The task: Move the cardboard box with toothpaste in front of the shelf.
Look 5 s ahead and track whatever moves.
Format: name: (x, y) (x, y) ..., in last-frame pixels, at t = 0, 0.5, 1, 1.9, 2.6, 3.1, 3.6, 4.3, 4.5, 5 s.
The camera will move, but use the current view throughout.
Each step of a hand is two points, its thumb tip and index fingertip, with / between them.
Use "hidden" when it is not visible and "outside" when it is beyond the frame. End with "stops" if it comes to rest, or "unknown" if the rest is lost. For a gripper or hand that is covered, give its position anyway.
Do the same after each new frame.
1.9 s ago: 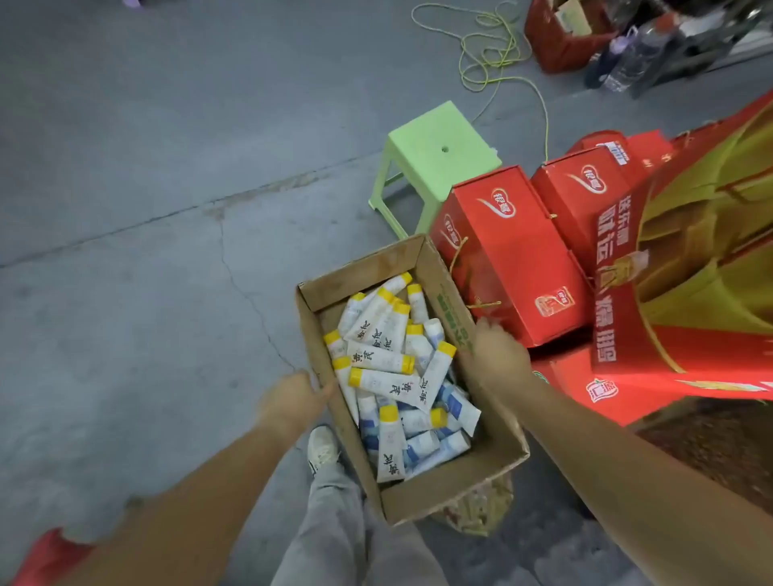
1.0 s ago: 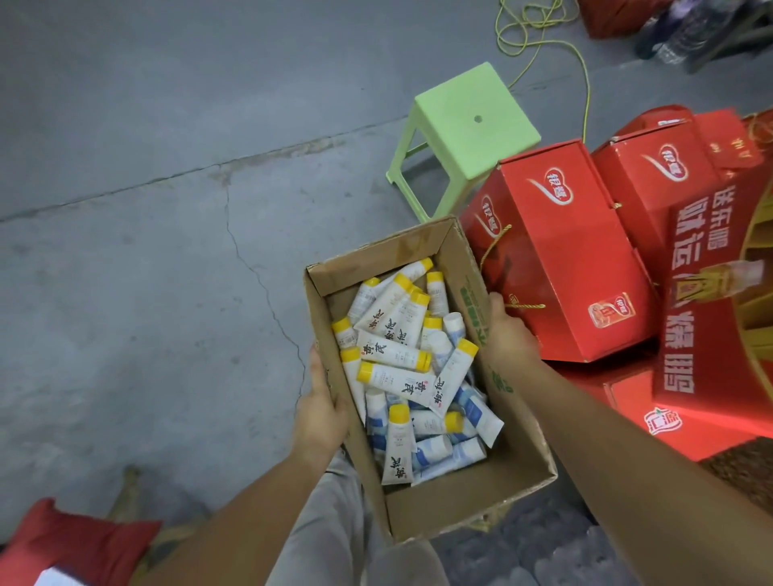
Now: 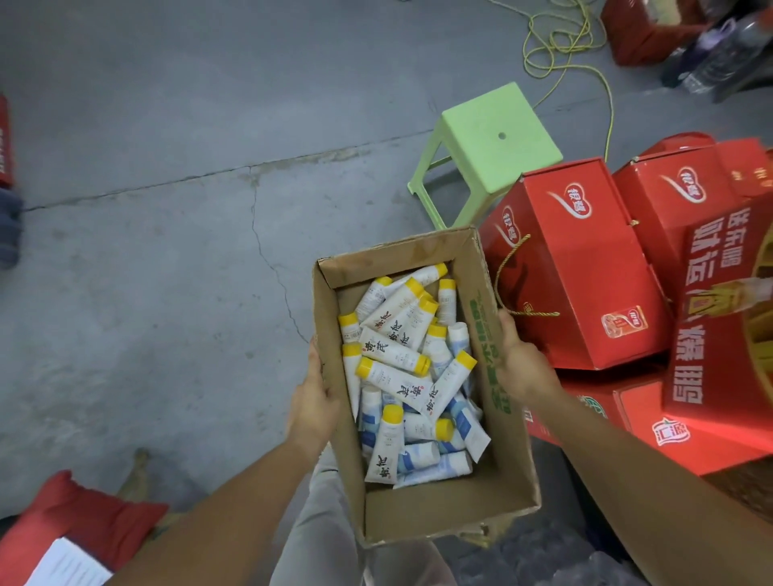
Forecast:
open cardboard box of toothpaste: (420, 384) (313, 405) (149, 357) outside outside outside outside outside outside outside
left hand: (337, 385)/(317, 332) (195, 409)/(192, 367) (36, 349)/(29, 312) outside outside outside outside outside outside outside
right hand: (504, 363)/(507, 308) (397, 346)/(392, 294) (240, 296)/(238, 245) (68, 106)/(48, 52) outside outside outside outside outside outside

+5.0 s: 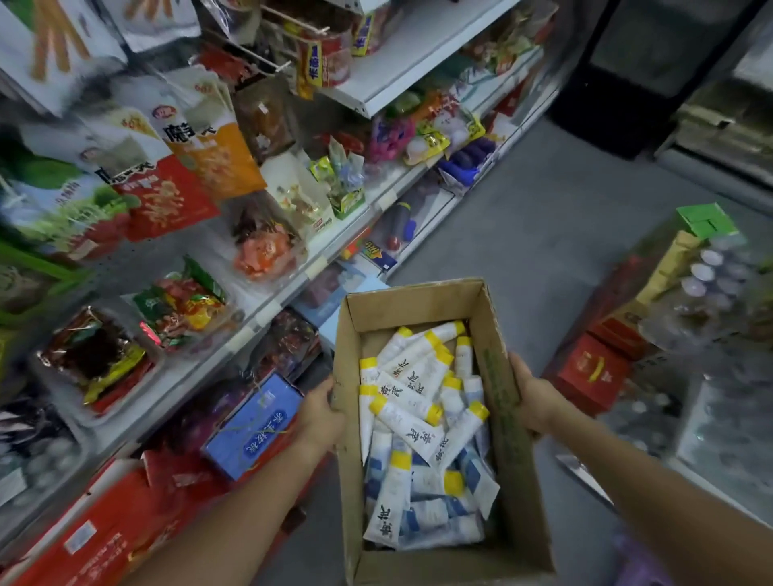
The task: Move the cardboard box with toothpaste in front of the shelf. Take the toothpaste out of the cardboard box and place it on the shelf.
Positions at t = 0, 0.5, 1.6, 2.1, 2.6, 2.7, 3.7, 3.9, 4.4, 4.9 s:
open cardboard box of toothpaste: (435, 433) (421, 339) (389, 312) (393, 312) (395, 311) (395, 311) stops
left hand: (348, 408)/(353, 379) (347, 339)/(338, 313) (335, 329)/(315, 309) (340, 332)/(320, 314) (343, 331)/(320, 315) (344, 329)/(320, 312) (365, 339)/(341, 327) (365, 336)/(341, 323) (397, 318)/(394, 303) (428, 336)/(421, 328)
right hand: (498, 406)/(514, 349) (464, 285)/(452, 244) (418, 245)/(392, 227) (421, 247)/(394, 229) (423, 249)/(398, 229) (423, 250)/(398, 229) (419, 254)/(400, 233) (418, 249)/(403, 230) (436, 269)/(425, 278) (460, 286)/(445, 299)

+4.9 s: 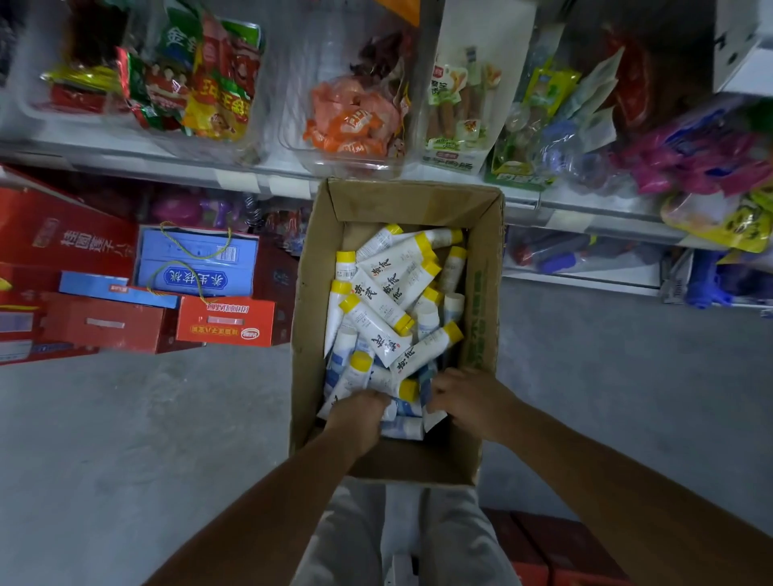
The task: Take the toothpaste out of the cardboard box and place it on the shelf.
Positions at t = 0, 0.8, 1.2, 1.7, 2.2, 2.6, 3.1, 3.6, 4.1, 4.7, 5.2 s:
white and blue toothpaste tube: (431, 396) (427, 389) (423, 385) (422, 366) (449, 327) (469, 304) (501, 279) (520, 251) (764, 37) hidden hidden
white and blue toothpaste tube: (399, 428) (406, 428) (407, 428) (399, 436) (390, 446) (390, 402) (371, 323) (378, 275) (447, 61) hidden hidden
left hand: (379, 417)/(389, 396) (391, 429)/(391, 413) (415, 437)/(399, 408) (417, 419)/(404, 433) (387, 456)/(375, 462) (386, 440)/(379, 409) (383, 375)/(371, 328) (406, 342)/(386, 281) (412, 104)/(453, 81) unknown
right hand: (472, 433)/(439, 419) (452, 422)/(430, 411) (439, 401)/(419, 390) (432, 365)/(421, 357) (459, 315)/(457, 301) (482, 286)/(488, 270) (522, 256)/(525, 238) (557, 222)/(553, 203) outside unknown

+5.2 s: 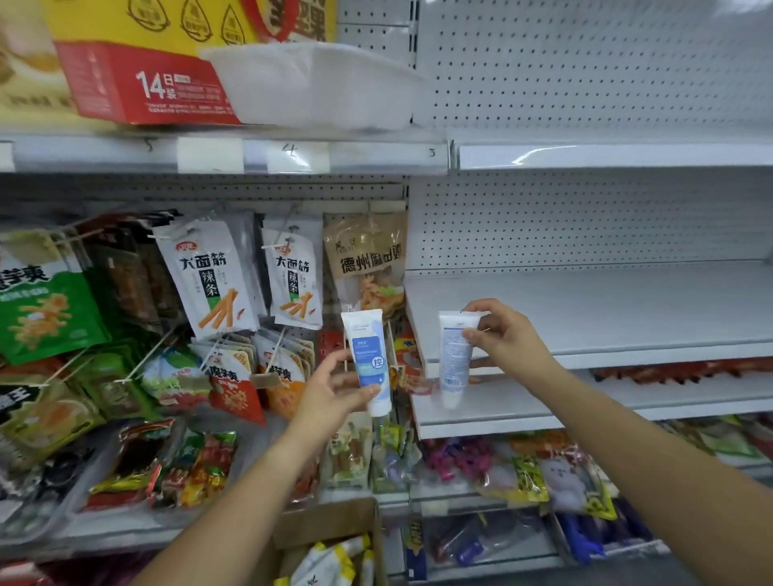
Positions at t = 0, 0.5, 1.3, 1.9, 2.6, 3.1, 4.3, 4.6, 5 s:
white and blue toothpaste tube: (457, 356) (535, 303) (521, 267) (491, 253) (483, 252) (478, 251) (485, 252) stops
white and blue toothpaste tube: (370, 360) (448, 305) (452, 273) (438, 269) stops
left hand: (378, 391)/(359, 354) (458, 331)/(437, 301) (458, 293)/(444, 270) (446, 285)/(433, 267) (438, 283)/(425, 268) (436, 285)/(424, 269) (485, 285)/(466, 275) stops
right hand: (466, 330)/(463, 317) (538, 280)/(538, 266) (522, 252)/(521, 243) (493, 245)/(493, 232) (484, 245)/(484, 232) (478, 244)/(478, 231) (488, 243)/(490, 229) (490, 247)/(491, 233) (486, 251)/(486, 239)

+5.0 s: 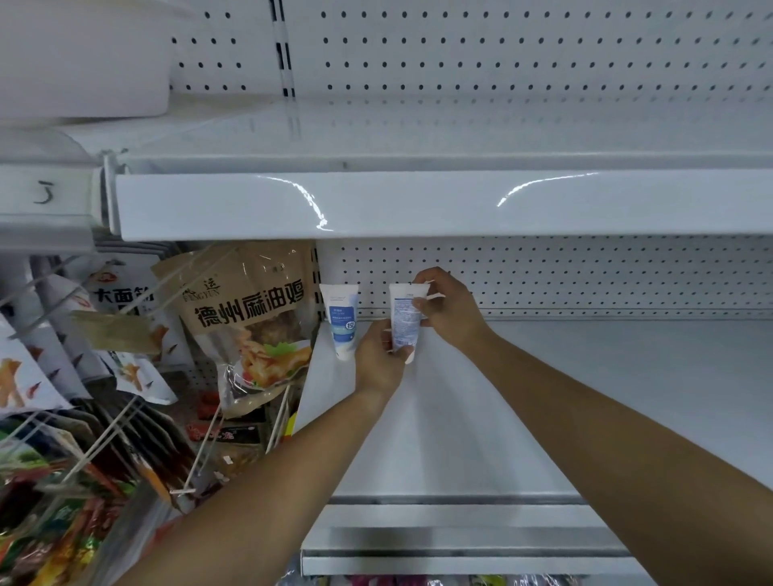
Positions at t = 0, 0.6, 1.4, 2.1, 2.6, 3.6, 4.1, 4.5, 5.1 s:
left hand: (411, 345)/(397, 326) (404, 345)/(390, 328) (403, 345)/(388, 326) (403, 360)/(376, 335) (390, 378)/(370, 369) outside outside outside outside
right hand: (417, 303)/(414, 287) (408, 308)/(405, 292) (407, 307)/(406, 292) (426, 333)/(436, 316) (428, 377)/(441, 350) (139, 583)/(169, 542) outside outside outside

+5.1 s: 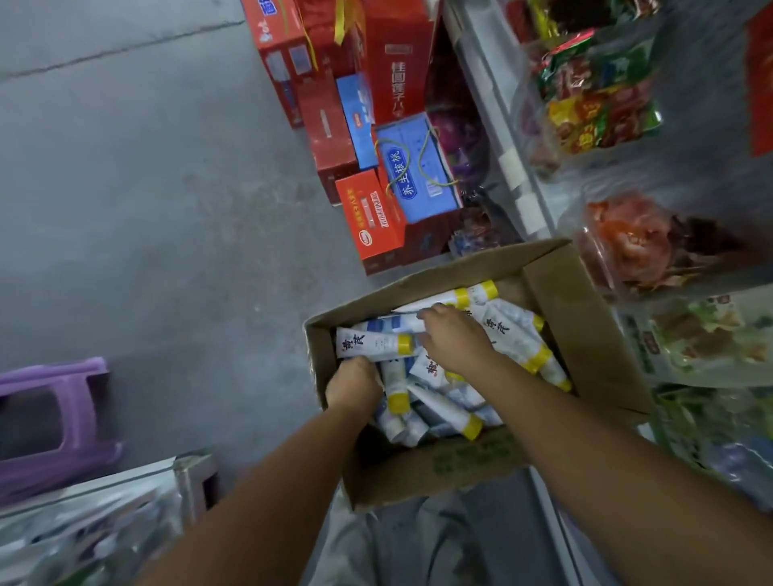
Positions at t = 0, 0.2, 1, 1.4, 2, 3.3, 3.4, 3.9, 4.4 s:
white and blue toothpaste tube: (389, 420) (389, 420) (379, 407) (380, 408) (382, 409) (435, 409) (457, 422) hidden hidden
white and blue toothpaste tube: (393, 325) (393, 325) (377, 325) (375, 326) (403, 333) (512, 339) (535, 343) outside hidden
left hand: (374, 380)/(368, 373) (378, 367)/(371, 372) (382, 378)/(380, 382) (390, 383)/(375, 383) (389, 393)/(381, 390) (414, 412)/(408, 358) (423, 409)/(419, 355) (523, 410)/(548, 322) outside
right hand: (421, 332)/(422, 318) (412, 326)/(404, 311) (407, 323)/(403, 314) (407, 328)/(403, 321) (423, 341)/(427, 328) (508, 346)/(507, 305) (528, 345)/(528, 304) (739, 346)/outside unknown

